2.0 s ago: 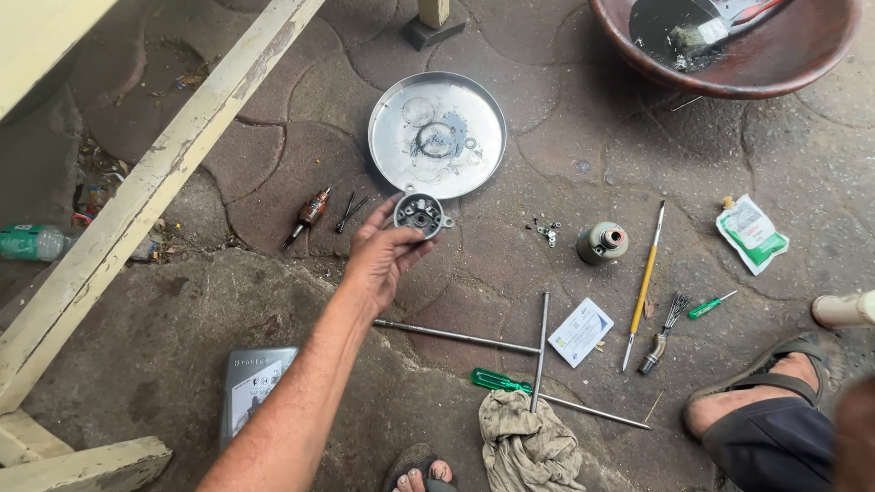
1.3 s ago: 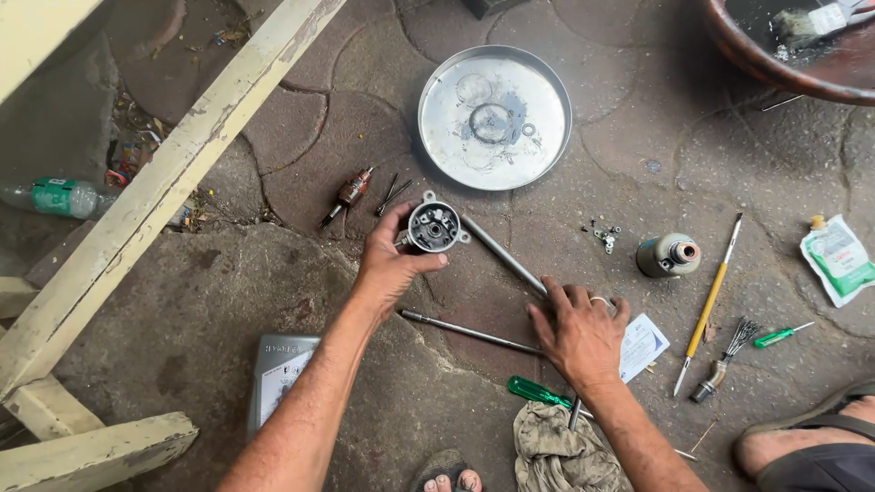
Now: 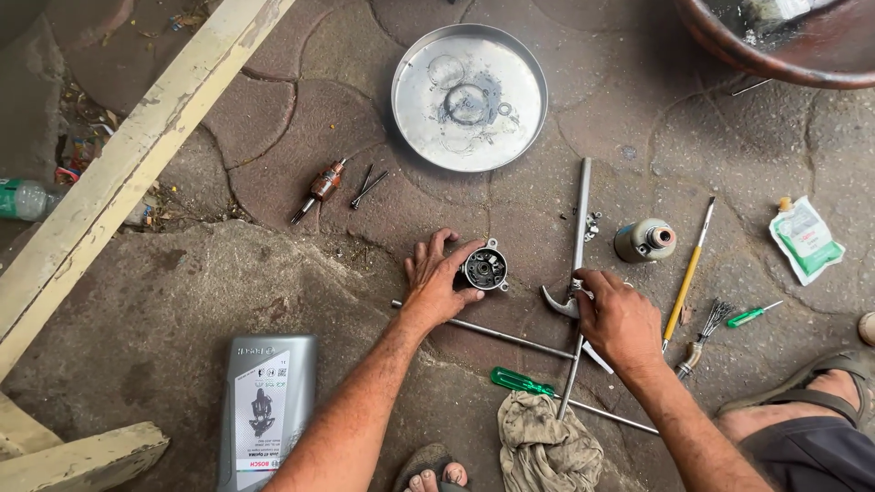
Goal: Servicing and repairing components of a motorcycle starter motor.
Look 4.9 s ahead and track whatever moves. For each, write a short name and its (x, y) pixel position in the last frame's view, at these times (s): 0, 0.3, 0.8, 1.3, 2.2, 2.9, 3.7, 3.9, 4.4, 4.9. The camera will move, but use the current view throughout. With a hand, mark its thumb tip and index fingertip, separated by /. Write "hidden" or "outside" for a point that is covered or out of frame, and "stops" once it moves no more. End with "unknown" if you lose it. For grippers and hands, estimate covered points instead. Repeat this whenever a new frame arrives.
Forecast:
round metal starter motor end housing: (485, 268) (486, 267) (486, 276) (494, 273) (500, 278) stops
steel claw hammer: (578, 257) (581, 261) (581, 261) (581, 261) (581, 261) (581, 261) (579, 256) (577, 260) (580, 315) (651, 350)
T-handle socket wrench: (506, 338) (502, 336) (501, 340) (502, 344) (517, 367) (452, 300) (458, 293) (454, 296) (462, 296) (460, 302)
left hand: (480, 304)/(482, 249) (468, 302)/(473, 239) (483, 301)/(480, 250) (491, 302)/(491, 250) (526, 381)/(523, 344) (427, 304)/(428, 289) (440, 299)/(442, 289) (440, 300)/(442, 289) (443, 298)/(443, 289) (449, 297)/(448, 287)
right hand: (580, 297)/(579, 275) (562, 343)/(547, 331) (552, 363)/(540, 344) (552, 368)/(538, 344) (560, 388)/(546, 363) (600, 292)/(596, 273) (596, 277)/(577, 257) (585, 270)/(568, 255) (575, 333)/(570, 320) (638, 389)/(649, 340)

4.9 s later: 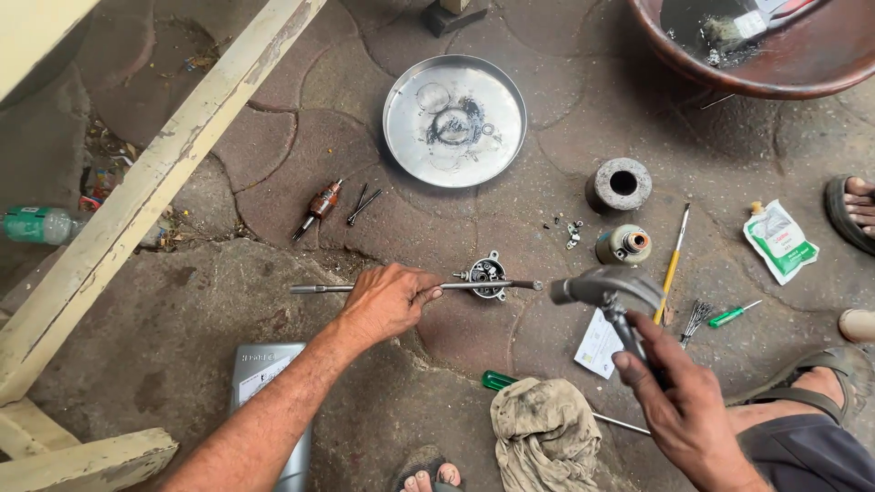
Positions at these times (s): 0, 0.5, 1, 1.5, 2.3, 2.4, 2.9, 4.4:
round metal starter motor end housing: (487, 277) (487, 277) (484, 264) (407, 219) (486, 268) (485, 268) (483, 268) (475, 265)
steel claw hammer: (629, 339) (617, 390) (585, 387) (585, 387) (585, 387) (585, 387) (586, 389) (684, 306)
T-handle socket wrench: (446, 286) (454, 262) (476, 258) (385, 194) (473, 265) (472, 265) (472, 269) (432, 277)
thick hollow metal cylinder: (619, 186) (619, 186) (605, 169) (518, 231) (484, 282) stops
left hand: (441, 293)/(441, 285) (439, 284)/(429, 287) (482, 293)/(470, 243) (424, 246)/(384, 236) (486, 298)/(461, 253) (486, 296)/(462, 253) (486, 298)/(465, 253) (436, 286)/(433, 276)
right hand: (613, 370)/(623, 325) (606, 385)/(599, 349) (585, 189)/(623, 129) (507, 262)/(519, 198) (567, 356)/(591, 312) (566, 356)/(586, 312) (555, 386)/(575, 337) (683, 319)/(676, 293)

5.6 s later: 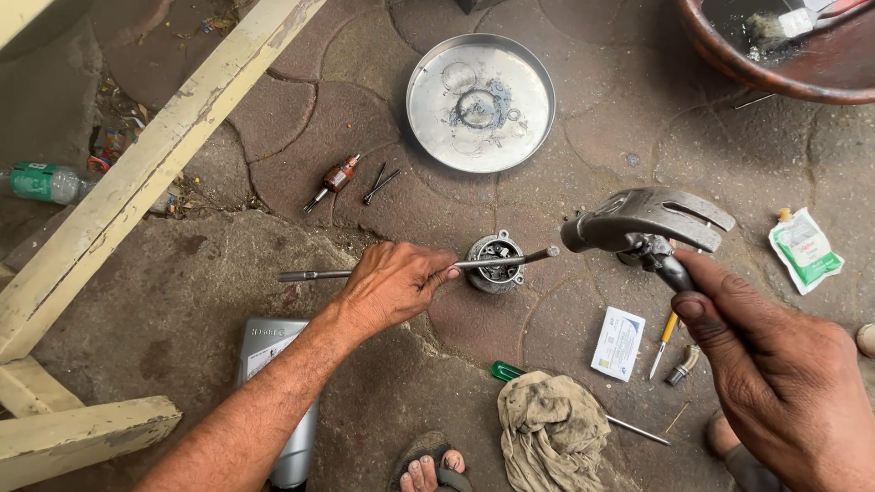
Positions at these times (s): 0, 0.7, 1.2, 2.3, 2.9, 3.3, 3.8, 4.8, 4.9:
steel claw hammer: (688, 290) (650, 310) (838, 135) (656, 329) (633, 346) (834, 221) (644, 323) (592, 411) (593, 419)
T-handle socket wrench: (451, 267) (454, 264) (455, 255) (455, 263) (453, 251) (457, 256) (441, 262) (446, 314) (446, 314)
left hand: (456, 276)/(453, 270) (454, 276)/(445, 273) (459, 265)/(457, 256) (445, 268)/(441, 263) (446, 259)/(450, 253) (450, 262)/(449, 260) (450, 272)/(443, 269) (498, 288)/(501, 226) (499, 282)/(506, 222)
right hand: (688, 308)/(687, 259) (655, 336)/(661, 289) (705, 342)/(717, 308) (656, 348)/(666, 310) (626, 367)/(641, 344) (710, 335)/(715, 299) (647, 351)/(652, 323) (603, 365)/(603, 355) (541, 379)/(544, 361)

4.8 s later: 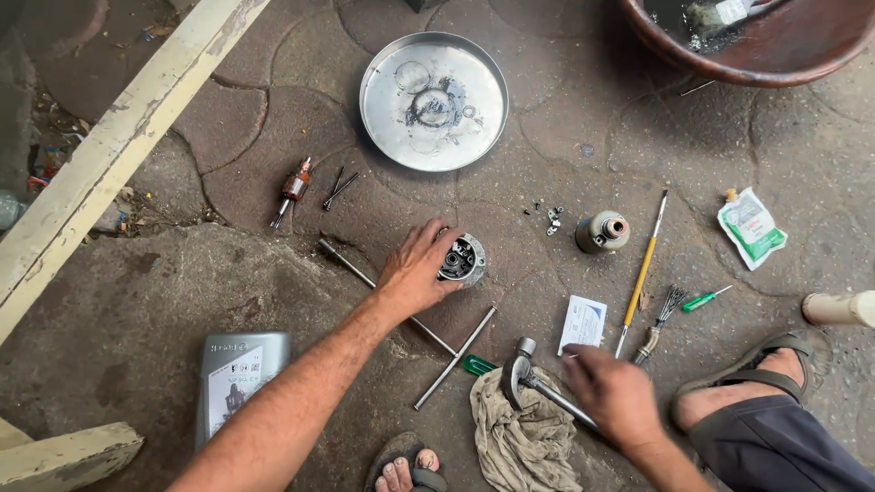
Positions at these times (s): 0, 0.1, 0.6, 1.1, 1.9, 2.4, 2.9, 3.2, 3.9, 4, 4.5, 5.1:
round metal starter motor end housing: (458, 258) (458, 261) (381, 164) (466, 277) (492, 218) (497, 218) (499, 219) (512, 221) (520, 224) (521, 230) (515, 234) (501, 233)
steel claw hammer: (567, 406) (570, 414) (517, 364) (604, 372) stops
long green-handled screwdriver: (480, 366) (480, 366) (491, 436) (737, 395) (689, 310) (680, 308) (680, 305) (674, 326) (677, 330) (678, 319) (709, 317) (678, 270)
dirty beige rag: (524, 430) (524, 430) (498, 477) (516, 377) stops
left hand: (461, 295)/(459, 232) (460, 289)/(463, 228) (403, 144)/(396, 91) (423, 182)/(469, 220) (481, 182)/(501, 194) (481, 186)/(507, 200) (485, 184)/(507, 201) (489, 192)/(508, 208) (503, 193)/(516, 211) (502, 198)/(512, 218) (500, 194)/(511, 210) (486, 198)/(505, 210)
right hand: (568, 363)/(568, 352) (510, 381)/(513, 363) (501, 448)/(494, 415) (842, 435)/(823, 384) (714, 354)/(712, 317) (704, 353)/(700, 318) (693, 354)/(678, 306) (715, 338)/(694, 328) (707, 345)/(697, 337) (712, 371)/(707, 331) (729, 382)/(712, 320) (740, 296)/(750, 247)

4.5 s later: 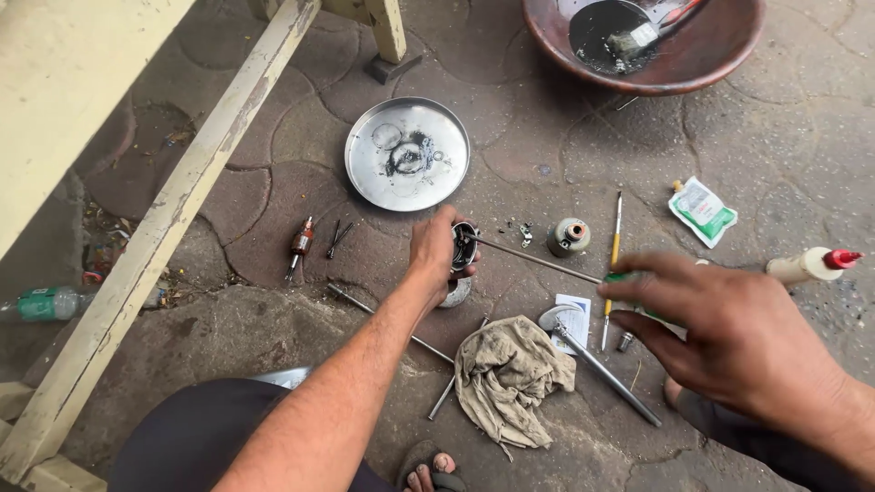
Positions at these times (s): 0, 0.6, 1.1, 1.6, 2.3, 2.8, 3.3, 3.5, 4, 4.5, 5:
long green-handled screwdriver: (596, 282) (586, 253) (592, 253) (593, 251) (597, 250) (596, 254) (598, 250) (594, 252) (590, 250) (653, 312) (626, 339)
right hand: (631, 332)/(606, 285) (635, 264)/(642, 225) (648, 255)/(655, 221) (645, 261)/(650, 223) (650, 264)/(658, 232) (652, 265)/(662, 227) (637, 262)/(652, 220) (637, 267)/(654, 227) (629, 275)/(642, 232) (705, 298)/(705, 285) (481, 245)/(492, 229)

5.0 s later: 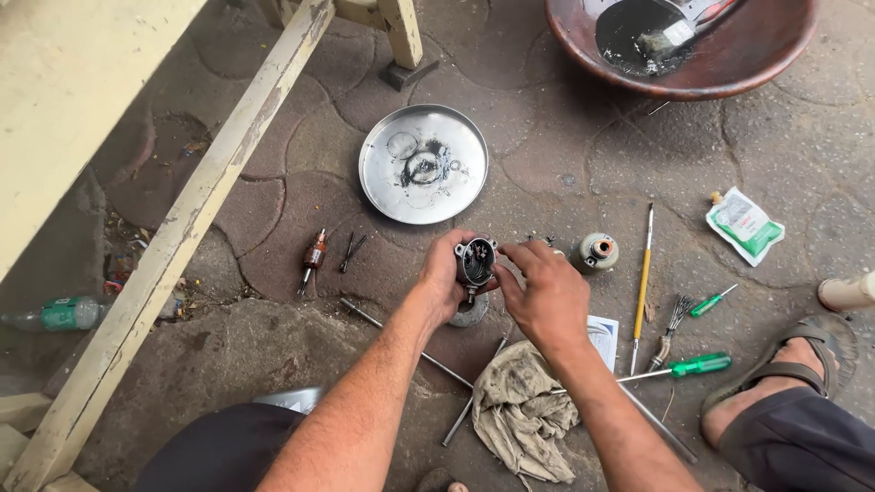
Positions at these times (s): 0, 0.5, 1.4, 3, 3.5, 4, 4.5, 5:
round metal starter motor end housing: (476, 261) (463, 265) (454, 250) (454, 253) (453, 255) stops
left hand: (467, 235)/(487, 242) (452, 239)/(473, 251) (446, 229)/(450, 225) (440, 235)/(456, 237) (435, 233)/(458, 239) (456, 239)/(457, 240) (447, 221)/(453, 236) (438, 219)/(449, 234)
right hand: (496, 267)/(507, 249) (485, 257)/(491, 251) (514, 328)/(520, 308) unknown

